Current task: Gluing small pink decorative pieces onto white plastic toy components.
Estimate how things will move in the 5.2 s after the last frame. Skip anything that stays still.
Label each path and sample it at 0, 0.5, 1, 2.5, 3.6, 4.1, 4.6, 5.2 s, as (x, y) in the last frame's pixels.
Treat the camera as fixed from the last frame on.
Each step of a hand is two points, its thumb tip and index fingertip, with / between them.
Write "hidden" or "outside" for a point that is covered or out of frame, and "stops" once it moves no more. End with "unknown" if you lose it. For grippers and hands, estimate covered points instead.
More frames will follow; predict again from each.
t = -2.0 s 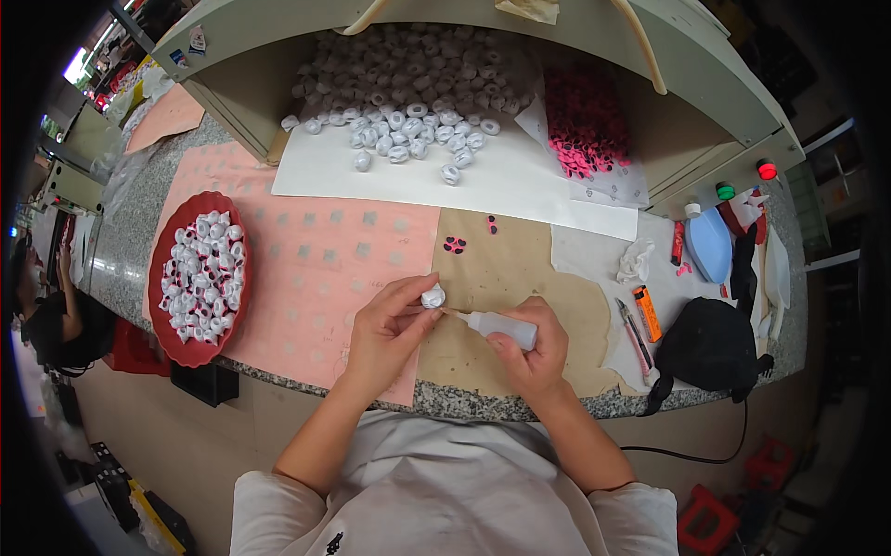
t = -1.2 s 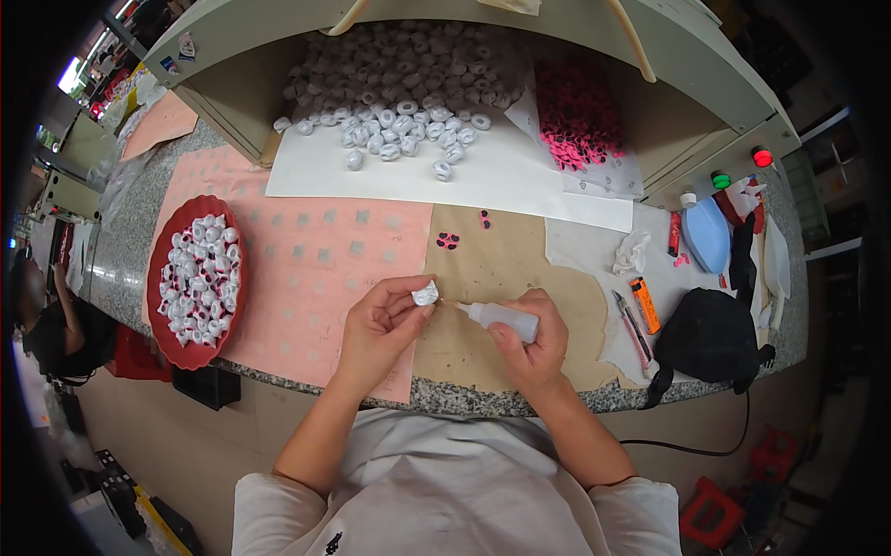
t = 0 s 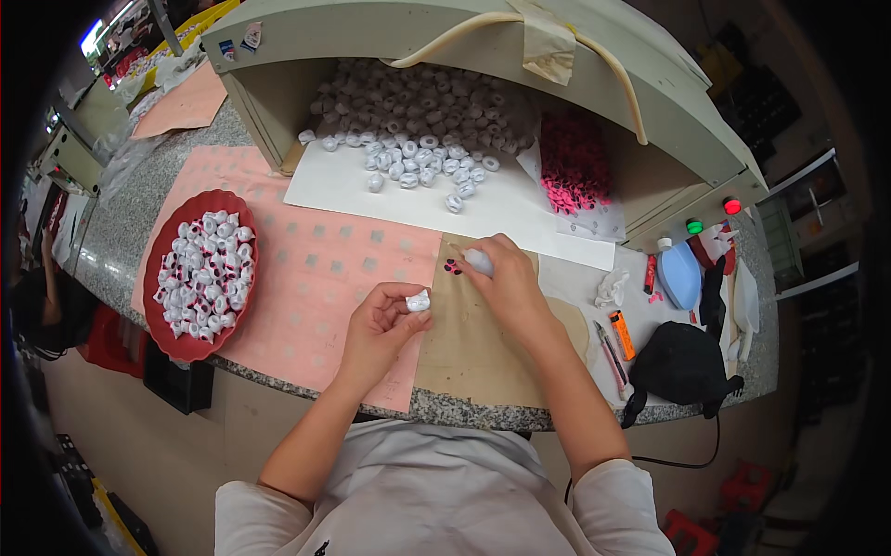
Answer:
translucent glue bottle: (477, 260) (475, 264) (485, 310) (491, 316) (507, 344) (503, 340) (518, 321) (508, 329)
white plastic toy component: (418, 300) (410, 307) (416, 311) (451, 313) (331, 320) hidden hidden hidden
white plastic toy component: (374, 182) (374, 182) (374, 182) (374, 182) (374, 182) (372, 182) (402, 294) (418, 312)
small pink and black decorative piece: (451, 270) (451, 270) (458, 307) (438, 333) hidden hidden hidden hidden
left hand: (423, 315)/(418, 292) (413, 324)/(411, 291) (416, 328)/(417, 296) (442, 321)/(447, 303) (327, 334)/(316, 305) (350, 197)/(344, 166) (397, 310)/(387, 281) (435, 319)/(431, 290)
right hand: (467, 264)/(476, 255) (455, 275)/(460, 265) (452, 319)/(454, 314) (456, 327)/(461, 309) (469, 339)/(466, 320) (486, 346)/(493, 329) (521, 324)/(516, 317) (500, 331)/(511, 318)

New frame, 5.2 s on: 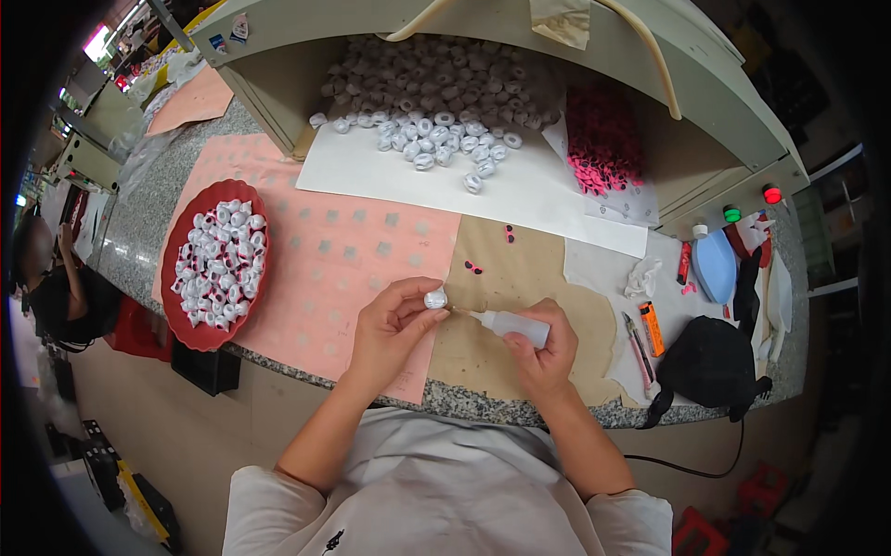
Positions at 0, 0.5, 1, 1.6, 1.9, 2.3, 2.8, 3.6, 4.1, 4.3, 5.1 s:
translucent glue bottle: (517, 328) (515, 326) (513, 328) (521, 328) (521, 328) (523, 324) (524, 321) (475, 281) (461, 307) (468, 305) (482, 307)
small pink and black decorative piece: (473, 267) (473, 267) (473, 267) (473, 267) (473, 267) (473, 267) (473, 267) (466, 264) (439, 302) (442, 304) hidden
right hand: (507, 331)/(521, 316) (500, 330)/(517, 316) (494, 334)/(513, 317) (504, 329)/(523, 318) (506, 330)/(522, 319) (512, 325)/(527, 315) (511, 323)/(527, 313) (468, 277)/(473, 270) (428, 319)/(433, 315) (435, 318)/(443, 315) (446, 324)/(452, 305)

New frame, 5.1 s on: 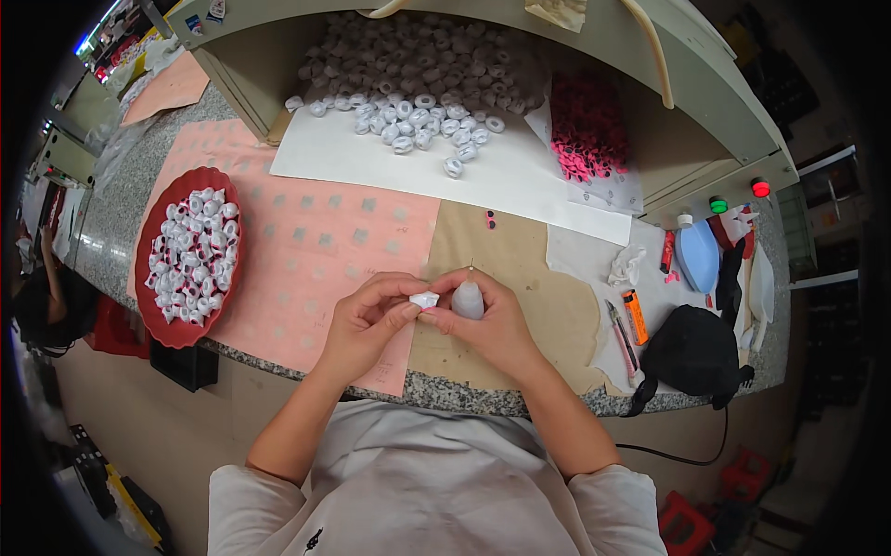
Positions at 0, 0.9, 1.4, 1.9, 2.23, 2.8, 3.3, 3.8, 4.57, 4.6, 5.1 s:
translucent glue bottle: (468, 297) (456, 309) (432, 365) (509, 349) (560, 315) (557, 308) (517, 329) (511, 327) (522, 330) stops
white plastic toy component: (425, 299) (410, 309) (302, 365) hidden hidden hidden hidden hidden hidden hidden hidden
white plastic toy component: hidden hidden hidden hidden hidden (453, 241) (431, 286) (434, 287) (441, 286) stops
left hand: (414, 310)/(422, 289) (395, 319)/(405, 301) (289, 373)/(292, 337) outside (460, 254)/(499, 222) (449, 241)/(454, 217) (432, 302)/(433, 270) (436, 304)/(434, 275) (442, 305)/(436, 276) stops
right hand: (429, 316)/(435, 295) (411, 328)/(421, 305) (390, 363)/(387, 337) (485, 333)/(479, 311) (529, 311)/(550, 298) (549, 315)/(552, 300) (509, 330)/(519, 317) (501, 328)/(513, 314) (511, 330)/(522, 320) stops

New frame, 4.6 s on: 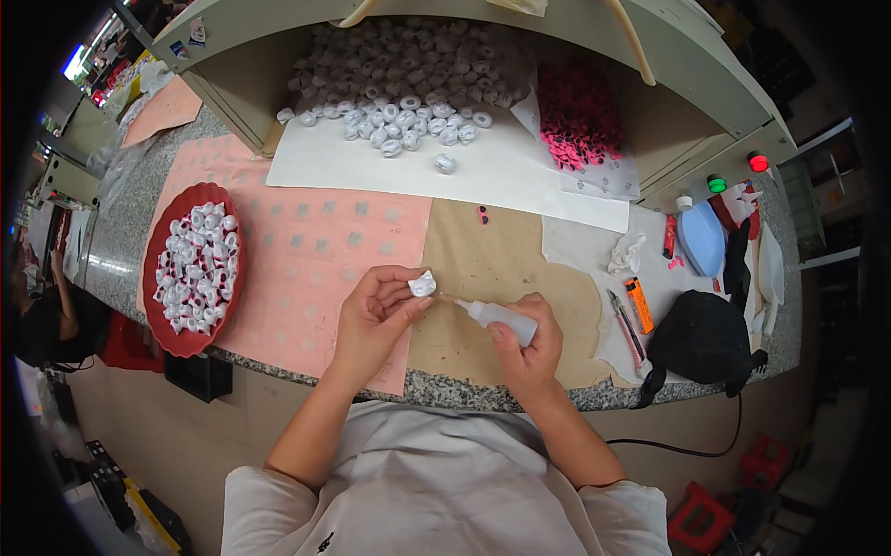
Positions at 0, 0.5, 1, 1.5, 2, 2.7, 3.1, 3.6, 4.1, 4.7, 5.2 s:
translucent glue bottle: (504, 322) (507, 316) (514, 274) (444, 272) (405, 304) (451, 291) (446, 300) (452, 308) (460, 300) (463, 283) (465, 290)
white plastic toy component: (422, 284) (424, 285) (403, 283) (360, 328) (345, 310) (398, 299) (404, 301) (408, 307) (414, 297) (421, 277) (426, 285)
small pink and black decorative piece: (483, 214) (483, 214) (483, 214) (460, 245) (433, 282) (434, 296) (433, 301) (432, 307) (431, 313) (436, 308) (440, 316)
left hand: (424, 303)/(416, 274) (428, 302)/(418, 277) (405, 301)/(397, 277) (356, 345)/(350, 314) (347, 330)/(340, 291) (392, 319)/(394, 288) (395, 316)/(397, 294) (395, 317)/(401, 297) (401, 303)/(407, 284) (410, 284)/(417, 266) (417, 292)/(423, 275)
right hand: (493, 323)/(504, 312) (496, 317)/(509, 309) (494, 274)/(510, 265) (407, 284)/(413, 262) (378, 321)/(383, 312) (417, 308)/(421, 301) (412, 314)/(416, 292) (413, 324)/(417, 300) (421, 310)/(423, 288) (428, 289)/(428, 270) (433, 296)/(434, 280)

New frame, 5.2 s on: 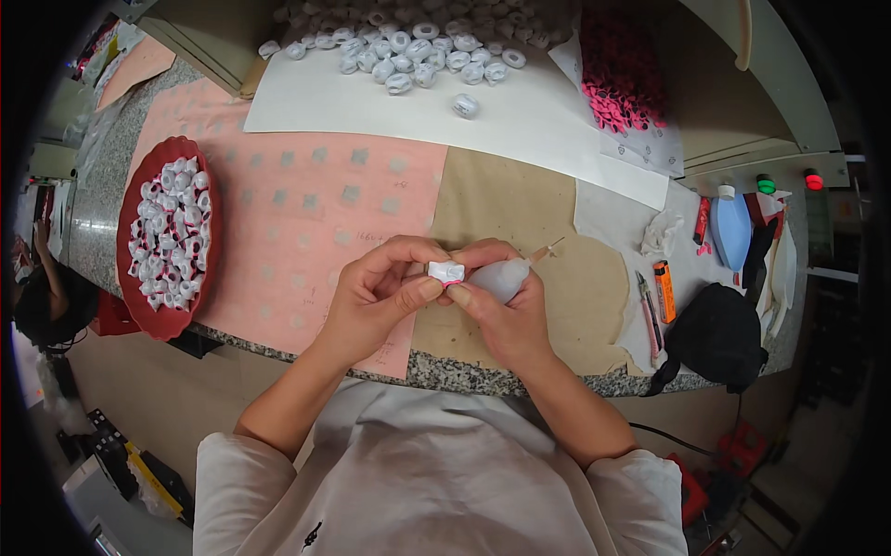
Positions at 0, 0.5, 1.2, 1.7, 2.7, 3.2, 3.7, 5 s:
translucent glue bottle: (500, 279) (469, 279) (396, 363) (372, 447) (698, 148) (629, 31) (638, 58) (704, 247)
white plastic toy component: (445, 271) (411, 270) hidden hidden hidden hidden hidden hidden
small pink and black decorative piece: (451, 284) (418, 285) hidden hidden hidden hidden hidden hidden
left hand: (433, 285)/(443, 259) (387, 285)/(395, 249) (131, 288)/(107, 254) (118, 377)/(97, 342) (486, 78)/(526, 11) outside outside (715, 41)/(714, 26)
right hand: (454, 285)/(457, 261) (414, 287)/(415, 253) (376, 353)/(359, 290) (350, 450)/(337, 378) (661, 151)/(680, 99) (601, 14)/(612, 15) (604, 43)/(619, 29) (685, 243)/(691, 209)

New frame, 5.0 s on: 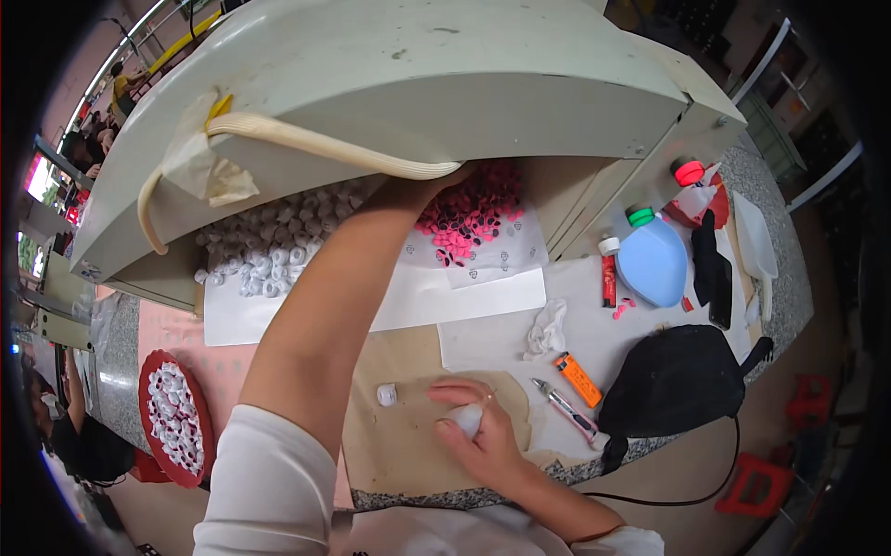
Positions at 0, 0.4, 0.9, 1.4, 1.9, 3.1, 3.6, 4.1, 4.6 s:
translucent glue bottle: (466, 418) (442, 435) (395, 475) (369, 489) (367, 488) (384, 493) (375, 496) (376, 498) (385, 495)
white plastic toy component: (387, 395) (387, 395) (387, 395) (387, 395) (370, 408) (380, 412) stops
handful of pink and black decorative pieces: hidden hidden (405, 327) (393, 376) stops
left hand: (485, 134)/(482, 112) (473, 121)/(474, 104) (385, 354)/(383, 347) (318, 438)/(323, 419) (314, 473)/(313, 461) (334, 469)/(328, 448) stops
right hand: (435, 426)/(435, 396) (417, 441)/(418, 408) (376, 477)/(374, 457) (353, 490)/(350, 468) (347, 486)/(344, 465) (377, 496)/(389, 482) (369, 497)/(376, 487) (370, 497)/(377, 489) (378, 496)/(387, 489)

